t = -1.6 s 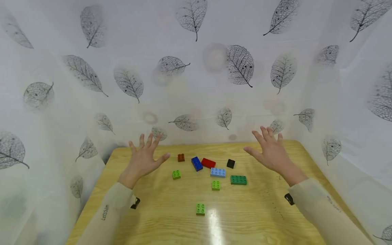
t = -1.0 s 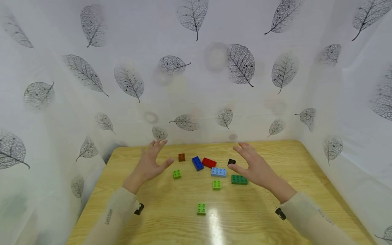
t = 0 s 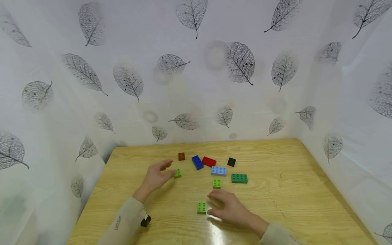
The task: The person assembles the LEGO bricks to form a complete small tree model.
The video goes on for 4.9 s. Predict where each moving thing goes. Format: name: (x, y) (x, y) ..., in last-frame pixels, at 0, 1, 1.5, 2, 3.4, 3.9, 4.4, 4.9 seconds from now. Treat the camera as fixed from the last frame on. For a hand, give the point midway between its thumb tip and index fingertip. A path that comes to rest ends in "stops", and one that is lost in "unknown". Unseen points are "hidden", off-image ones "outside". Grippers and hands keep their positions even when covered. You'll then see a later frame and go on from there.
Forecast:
lime green square brick: (178, 174) (178, 174) (177, 173) (178, 173) (196, 198) (200, 205) stops
left hand: (174, 167) (176, 173) (175, 173) (176, 174) (195, 201) (200, 208) stops

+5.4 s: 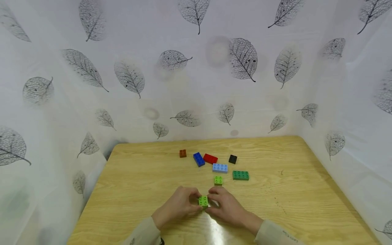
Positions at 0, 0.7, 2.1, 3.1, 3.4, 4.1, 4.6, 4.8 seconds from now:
right hand: (205, 205) (204, 204) (216, 185) (218, 183) (219, 183) (219, 182) (220, 184) (218, 186)

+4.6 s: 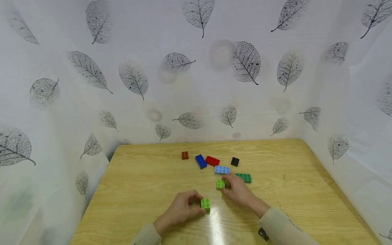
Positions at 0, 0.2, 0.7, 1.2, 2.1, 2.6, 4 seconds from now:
lime green square brick: (220, 184) (219, 186) (215, 190) (211, 195) (206, 202) stops
right hand: (222, 186) (220, 188) (216, 193) (212, 196) (207, 204) stops

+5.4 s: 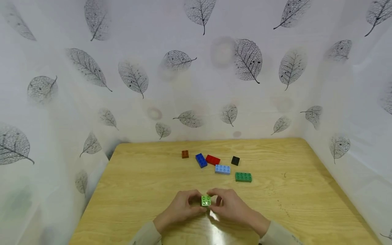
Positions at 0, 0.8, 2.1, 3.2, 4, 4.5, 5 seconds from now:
dark green rectangular brick: (243, 177) (243, 177) (244, 177) (237, 178) (223, 189) (219, 195) (216, 198)
right hand: (207, 202) (232, 179) (246, 177) (238, 181) (223, 191) (216, 197) (213, 199)

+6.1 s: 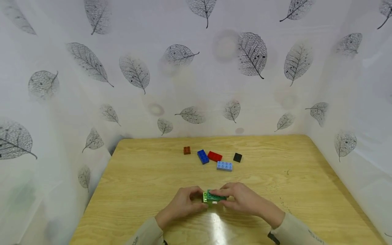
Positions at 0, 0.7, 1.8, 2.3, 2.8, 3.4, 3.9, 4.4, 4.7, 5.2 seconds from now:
left hand: (208, 202) (208, 202) (208, 202) (208, 202) (207, 202) (206, 200) (196, 162) (200, 156) (203, 157) (204, 159)

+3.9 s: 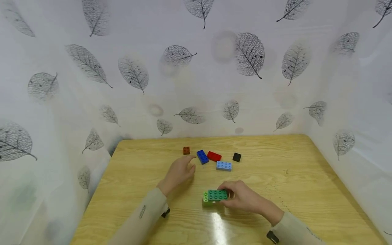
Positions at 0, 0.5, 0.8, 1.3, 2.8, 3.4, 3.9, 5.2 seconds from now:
dark blue rectangular brick: (203, 157) (203, 157) (203, 157) (203, 159) (197, 167) (194, 181) (198, 193) (198, 195)
left hand: (195, 162) (199, 156) (202, 157) (203, 159) (199, 167) (196, 183) (200, 194) (201, 198)

